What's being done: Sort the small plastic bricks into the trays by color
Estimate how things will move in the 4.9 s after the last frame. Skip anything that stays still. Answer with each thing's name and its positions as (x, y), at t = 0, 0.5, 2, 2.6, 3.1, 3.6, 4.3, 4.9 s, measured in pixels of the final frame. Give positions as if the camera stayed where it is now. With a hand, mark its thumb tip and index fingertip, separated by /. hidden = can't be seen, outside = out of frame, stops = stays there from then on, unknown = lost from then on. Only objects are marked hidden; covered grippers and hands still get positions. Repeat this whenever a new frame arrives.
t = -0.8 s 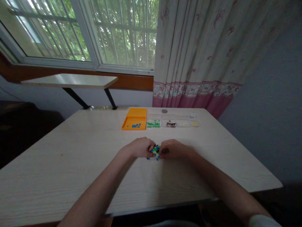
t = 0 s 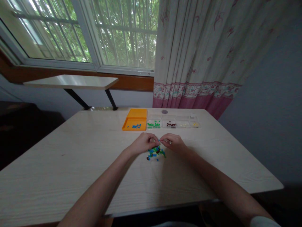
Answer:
small blue brick: (159, 141) (160, 138) (148, 125) (137, 125) (135, 126) hidden hidden hidden
small green brick: hidden hidden hidden hidden (163, 152) (161, 137) stops
left hand: (159, 143)/(158, 144) (159, 140)/(158, 140) (148, 127)/(147, 126) (137, 125)/(135, 126) (136, 126)/(134, 125) (161, 139)/(161, 138) stops
right hand: (161, 142)/(160, 141) (162, 140)/(162, 138) (163, 154)/(163, 151) (166, 160)/(166, 156) (165, 156)/(164, 155) (162, 139)/(161, 138) stops

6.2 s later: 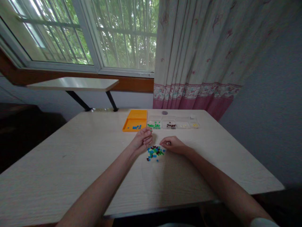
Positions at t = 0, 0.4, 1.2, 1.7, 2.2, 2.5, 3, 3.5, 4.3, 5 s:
small green brick: (152, 129) (149, 126) (149, 124) hidden hidden hidden hidden hidden hidden hidden
small green brick: hidden hidden hidden (163, 151) (161, 143) (161, 141) (167, 131) (172, 128) (165, 124) hidden
left hand: (151, 133)/(151, 132) (149, 129)/(148, 130) (148, 124)/(148, 123) (153, 136)/(154, 136) (160, 145)/(160, 143) (159, 142)/(159, 141) (155, 138)/(156, 137) (150, 142)/(152, 143) (151, 144)/(154, 144) (149, 146)/(155, 148)
right hand: (162, 145)/(160, 146) (162, 147)/(162, 148) (164, 156)/(162, 152) (166, 154)/(163, 153) (164, 144)/(163, 143) (163, 142)/(162, 141) (169, 133)/(168, 132) (173, 129)/(172, 128) (168, 125)/(167, 125) (161, 132)/(160, 132)

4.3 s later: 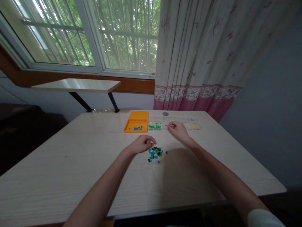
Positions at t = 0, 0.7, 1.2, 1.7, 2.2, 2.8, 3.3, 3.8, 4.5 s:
small dark brown brick: hidden (155, 147) (154, 145) (157, 141) (158, 141) (171, 128) (170, 128) (175, 125) hidden
left hand: (152, 145)/(155, 146) (150, 147)/(156, 149) (152, 145)/(154, 144) (156, 141)/(156, 142) (157, 141)/(157, 142) (151, 148)/(154, 148) (151, 148)/(154, 148) (151, 147)/(153, 147) (149, 147)/(152, 148)
right hand: (169, 126)/(168, 127) (163, 133)/(161, 133) (161, 141)/(160, 141) (160, 144)/(158, 142) (160, 143)/(159, 141) (171, 130)/(170, 127) (171, 130)/(170, 127) (176, 125)/(176, 125) (167, 136)/(166, 136)

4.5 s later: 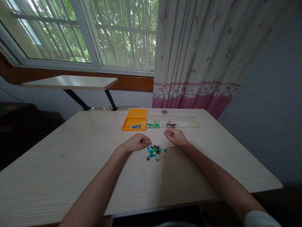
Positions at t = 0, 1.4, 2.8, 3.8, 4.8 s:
small blue brick: hidden (151, 146) (156, 142) (148, 125) (134, 124)
left hand: (147, 145)/(151, 146) (147, 146)/(148, 147) (155, 143)/(155, 141) (147, 129)/(146, 126) (134, 125)/(132, 125)
right hand: (166, 134)/(165, 134) (159, 144)/(158, 144) (159, 143)/(158, 141) (159, 143)/(157, 142) (163, 147)/(159, 146)

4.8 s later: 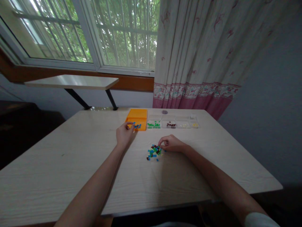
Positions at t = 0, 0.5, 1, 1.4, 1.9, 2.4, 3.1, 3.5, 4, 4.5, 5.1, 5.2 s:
small green brick: hidden (159, 146) (158, 139) (158, 139) (158, 137) (169, 126) (164, 126) (159, 122) hidden hidden hidden hidden
small white brick: hidden hidden hidden hidden hidden hidden hidden hidden hidden (162, 148) (160, 139) (160, 138)
left hand: (134, 125)/(133, 124) (132, 125)/(131, 123) (156, 141)/(156, 140) (156, 141)/(156, 140) (155, 140)/(156, 139) (150, 141)/(152, 142) (150, 142)/(151, 143) (148, 143)/(149, 146) (148, 141)/(150, 142) (152, 144)/(155, 144) (160, 141)/(159, 140) (159, 139)/(159, 138)
right hand: (163, 147)/(159, 146) (161, 146)/(159, 146) (160, 140)/(160, 139) (159, 141)/(159, 139) (160, 140)/(159, 138) (171, 128)/(170, 127) (166, 128)/(165, 127) (161, 123)/(160, 121) (164, 155)/(164, 152) (163, 148)/(162, 149) (161, 139)/(161, 142) (162, 138)/(162, 138)

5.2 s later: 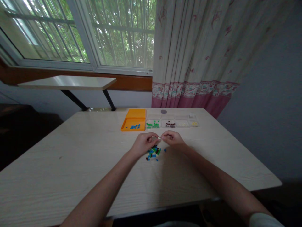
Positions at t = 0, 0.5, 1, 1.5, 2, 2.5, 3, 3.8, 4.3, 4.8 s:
small white brick: (159, 137) (159, 138) (170, 127) (169, 129) (171, 126) (186, 123) hidden hidden hidden hidden
left hand: (158, 139)/(158, 138) (158, 140)/(158, 139) (149, 143)/(149, 145) (147, 148)/(148, 149) (147, 148)/(149, 149) (147, 148)/(149, 149) (148, 149)/(150, 150) (149, 146)/(151, 147) (150, 150)/(151, 150) (150, 145)/(150, 147)
right hand: (161, 138)/(161, 138) (161, 140)/(160, 139) (172, 129)/(171, 128) (172, 130)/(171, 129) (173, 128)/(172, 127) (189, 122)/(188, 122) (174, 130)/(172, 129) (156, 153)/(153, 150) (157, 152)/(153, 150) (158, 148)/(154, 146)

